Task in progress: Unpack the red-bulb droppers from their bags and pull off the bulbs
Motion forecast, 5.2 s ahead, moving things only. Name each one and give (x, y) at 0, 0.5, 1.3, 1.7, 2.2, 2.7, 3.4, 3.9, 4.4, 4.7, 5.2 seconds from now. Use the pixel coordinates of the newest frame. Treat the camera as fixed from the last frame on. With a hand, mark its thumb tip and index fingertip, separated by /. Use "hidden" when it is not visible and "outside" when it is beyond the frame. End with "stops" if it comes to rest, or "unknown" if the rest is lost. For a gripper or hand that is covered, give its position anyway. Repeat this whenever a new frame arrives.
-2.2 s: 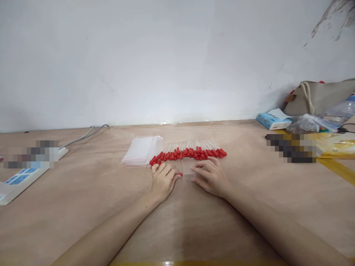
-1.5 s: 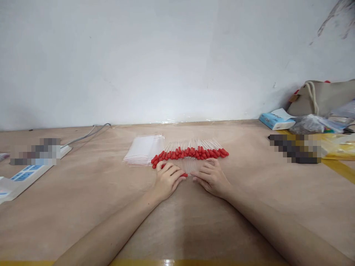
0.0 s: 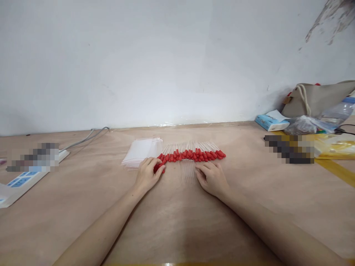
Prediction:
red-bulb glass dropper: hidden (164, 156) (180, 173) (184, 177) (180, 180) (154, 159) (151, 162) (151, 162) hidden hidden hidden
red-bulb glass dropper: hidden hidden hidden hidden hidden hidden hidden hidden (160, 156) (159, 156) (180, 165)
left hand: (163, 165)/(162, 165) (173, 162)/(169, 158) (174, 176)/(175, 176) (184, 182)/(185, 173) (177, 178)/(175, 179) (153, 164)/(156, 156) (155, 165)/(152, 162) (156, 162)/(153, 161) (153, 155)/(152, 156) (161, 156)/(156, 157) (175, 166)/(174, 168)
right hand: (199, 170)/(195, 168) (194, 173)/(194, 167) (195, 181)/(191, 167) (195, 178)/(191, 177) (200, 177)/(197, 177) (208, 169)/(203, 168) (204, 168)/(200, 168) (192, 180)/(195, 170) (195, 176)/(196, 168) (203, 168)/(201, 166) (202, 170)/(208, 152)

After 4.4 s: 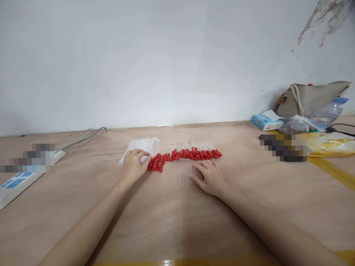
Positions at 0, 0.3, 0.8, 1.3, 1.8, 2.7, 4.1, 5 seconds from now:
red-bulb glass dropper: (157, 156) (157, 156) (177, 164) (183, 175) (183, 179) (151, 153) hidden hidden
red-bulb glass dropper: hidden hidden hidden hidden hidden (160, 156) (159, 154) (183, 176)
left hand: (150, 155)/(150, 155) (158, 155)/(153, 157) (172, 166)/(171, 167) (180, 177)/(181, 172) (181, 178)/(180, 179) (150, 155)/(148, 153) (160, 150)/(157, 153) (180, 179)/(181, 176)
right hand: (191, 175)/(193, 167) (200, 167)/(198, 165) (198, 168)/(204, 151) (193, 176)/(190, 173) (194, 179)/(191, 178) (203, 168)/(200, 169) (198, 184)/(194, 170) (193, 179)/(191, 170)

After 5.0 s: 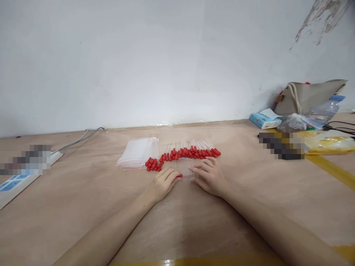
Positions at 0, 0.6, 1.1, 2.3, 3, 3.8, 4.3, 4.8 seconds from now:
red-bulb glass dropper: (182, 176) (183, 181) (156, 158) hidden hidden hidden hidden hidden
red-bulb glass dropper: hidden hidden (163, 157) (164, 155) (164, 147) (184, 176) (168, 174) (154, 151)
left hand: (179, 179)/(180, 176) (181, 182)/(182, 180) (153, 161)/(157, 157) (167, 156)/(161, 156) (162, 154)/(161, 155) (183, 178)/(183, 174) (170, 176)/(171, 178) (153, 154)/(154, 147)
right hand: (193, 178)/(190, 169) (190, 183)/(186, 181) (202, 168)/(196, 161) (192, 176)/(195, 168) (202, 163)/(202, 154) (192, 178)/(189, 176) (199, 174)/(197, 175) (208, 165)/(206, 165)

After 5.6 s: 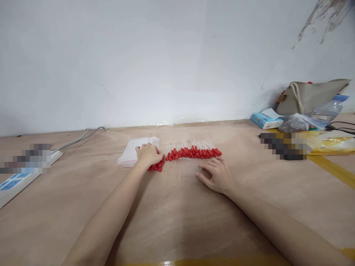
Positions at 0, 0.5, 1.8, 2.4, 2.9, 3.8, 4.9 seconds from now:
red-bulb glass dropper: (163, 157) (162, 151) (188, 180) (171, 164) (148, 157) hidden hidden
red-bulb glass dropper: hidden hidden (168, 155) (168, 155) (168, 155) (171, 153) (184, 177)
left hand: (162, 154)/(158, 157) (161, 149)/(159, 154) (185, 180)/(185, 181) (168, 166)/(172, 164) (148, 154)/(146, 156) (179, 154)/(174, 156) (182, 179)/(185, 174)
right hand: (198, 173)/(199, 167) (200, 169)/(200, 165) (196, 180)/(194, 180) (205, 168)/(204, 170) (209, 166)/(204, 167) (202, 166)/(200, 169) (195, 177)/(190, 175)

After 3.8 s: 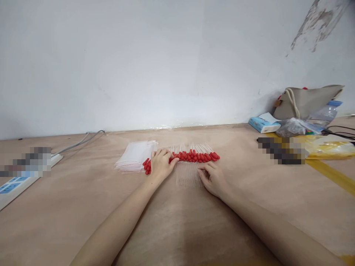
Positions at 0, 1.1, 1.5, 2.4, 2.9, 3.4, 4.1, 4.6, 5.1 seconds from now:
red-bulb glass dropper: (170, 157) (182, 181) (182, 183) (172, 174) (146, 156) (146, 161) hidden hidden hidden
red-bulb glass dropper: hidden hidden hidden hidden hidden hidden (180, 152) (183, 180) (183, 184)
left hand: (177, 158)/(173, 160) (180, 183)/(183, 178) (179, 183)/(180, 184) (167, 176)/(171, 171) (145, 158)/(142, 156) (152, 156)/(151, 156) (184, 151)/(181, 154) (175, 182)/(176, 183) (181, 185)/(183, 183)
right hand: (200, 170)/(199, 173) (193, 181)/(188, 179) (191, 184)/(188, 182) (203, 169)/(200, 168) (205, 171)/(202, 170) (202, 171)/(200, 170) (203, 167)/(202, 168) (195, 181)/(192, 169) (192, 184)/(187, 182)

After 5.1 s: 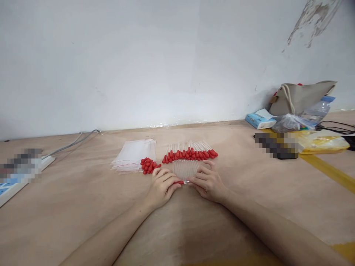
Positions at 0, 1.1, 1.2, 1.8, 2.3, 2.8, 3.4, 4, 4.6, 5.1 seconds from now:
red-bulb glass dropper: (183, 183) (162, 160) (152, 153) (146, 159) hidden hidden hidden hidden hidden hidden
red-bulb glass dropper: hidden hidden hidden hidden (167, 156) (166, 153) (179, 173) (182, 183) (181, 186) (157, 155)
left hand: (180, 184)/(182, 182) (159, 168)/(164, 160) (149, 158)/(151, 150) (149, 156)/(145, 157) (167, 158)/(162, 158) (165, 152)/(163, 156) (173, 180)/(175, 180) (179, 184)/(180, 182) (176, 184)/(177, 187) (153, 165)/(158, 156)
right hand: (191, 183)/(186, 181) (206, 165)/(201, 162) (207, 165)/(202, 164) (204, 172)/(198, 170) (206, 164)/(203, 168) (206, 162)/(204, 167) (196, 178)/(192, 165) (192, 183)/(189, 182) (194, 184)/(194, 187) (201, 167)/(198, 167)

